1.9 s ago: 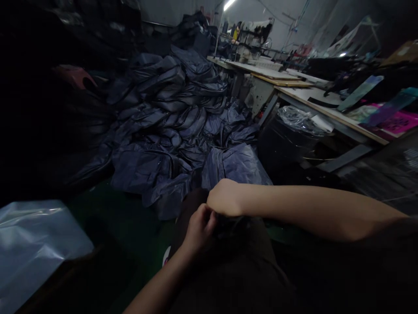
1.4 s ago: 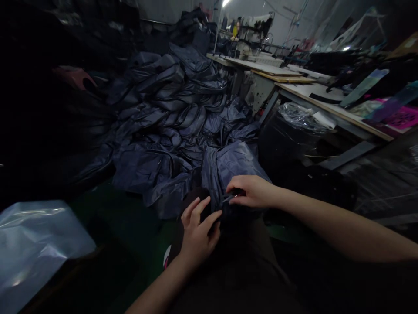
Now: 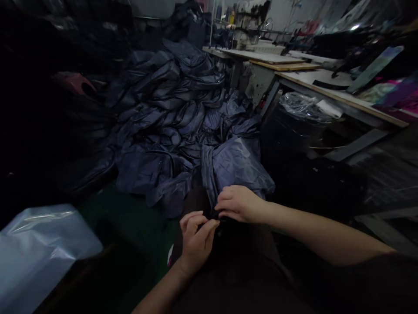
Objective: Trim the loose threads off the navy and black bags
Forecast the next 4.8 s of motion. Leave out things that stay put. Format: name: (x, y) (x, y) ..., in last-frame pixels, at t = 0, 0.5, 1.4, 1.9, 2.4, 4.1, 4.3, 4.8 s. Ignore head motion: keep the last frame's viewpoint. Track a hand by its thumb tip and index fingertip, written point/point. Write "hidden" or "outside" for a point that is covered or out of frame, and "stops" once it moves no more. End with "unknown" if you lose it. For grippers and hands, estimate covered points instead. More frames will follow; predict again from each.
navy and black bag: (235, 172) (236, 175) (237, 197) (254, 155) (137, 216) (160, 223) (182, 208) (188, 206)
small thread snips: hidden (230, 216) hidden hidden hidden (238, 189) (238, 185) (237, 191)
left hand: (212, 225)/(218, 223) (190, 198)/(187, 194) (213, 231)/(212, 231) (182, 217)/(179, 223) (85, 228)/(87, 213) unknown
right hand: (220, 219)/(216, 212) (224, 227)/(219, 211) (277, 190)/(275, 204) (247, 184)/(248, 179) unknown

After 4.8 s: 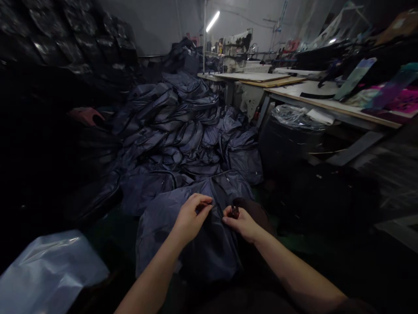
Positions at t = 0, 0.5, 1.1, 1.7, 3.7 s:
navy and black bag: (186, 231) (190, 231) (202, 187) (206, 184) (204, 228)
small thread snips: (234, 211) (238, 216) (243, 166) (254, 184) hidden
left hand: (209, 206)/(211, 201) (211, 196)/(211, 186) (207, 234)/(208, 239) (204, 196)/(204, 200) (195, 242)/(198, 223)
right hand: (223, 220)/(226, 219) (226, 223)/(230, 223) (232, 168)/(231, 171) (246, 183)/(244, 188) (306, 262)/(281, 246)

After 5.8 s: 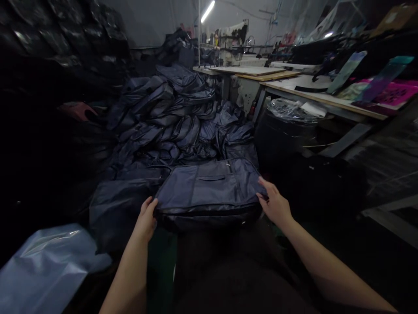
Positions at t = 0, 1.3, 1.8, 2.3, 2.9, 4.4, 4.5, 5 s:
navy and black bag: (208, 194) (201, 194) (200, 195) (202, 196) (198, 204) (212, 197) (213, 196) (214, 189)
small thread snips: hidden hidden hidden (243, 172) (241, 183) (234, 245) (233, 238) (262, 190)
right hand: (260, 196)/(262, 180) (244, 200)/(245, 201) (245, 196)/(244, 194) (235, 177)/(240, 181) (227, 184)/(231, 194) (240, 234)/(231, 230) (238, 229)/(227, 223) (252, 192)/(250, 190)

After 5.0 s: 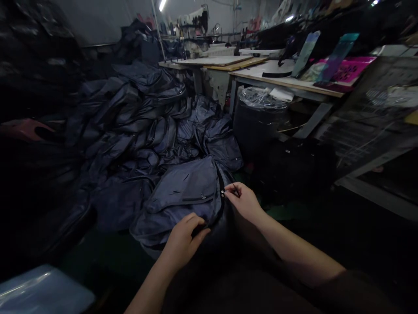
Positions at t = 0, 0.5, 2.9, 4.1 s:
navy and black bag: (182, 202) (181, 206) (184, 207) (198, 212)
small thread snips: (235, 192) (225, 191) hidden hidden
left hand: (208, 230)/(208, 229) (206, 234)/(206, 238) (192, 224)/(195, 225) (154, 199)/(153, 198)
right hand: (225, 196)/(223, 195) (223, 196)/(221, 193) (174, 273)/(175, 263) (196, 280)/(195, 270)

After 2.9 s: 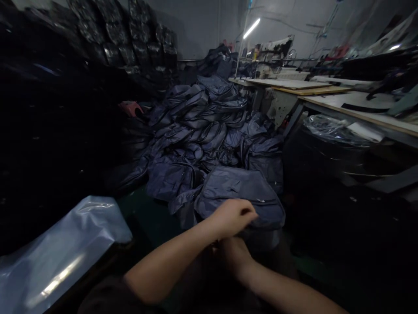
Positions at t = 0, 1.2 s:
navy and black bag: (240, 199) (242, 210)
left hand: (252, 214)/(252, 217) (208, 184)/(206, 182)
right hand: (215, 248)/(215, 241) (231, 266)/(230, 257)

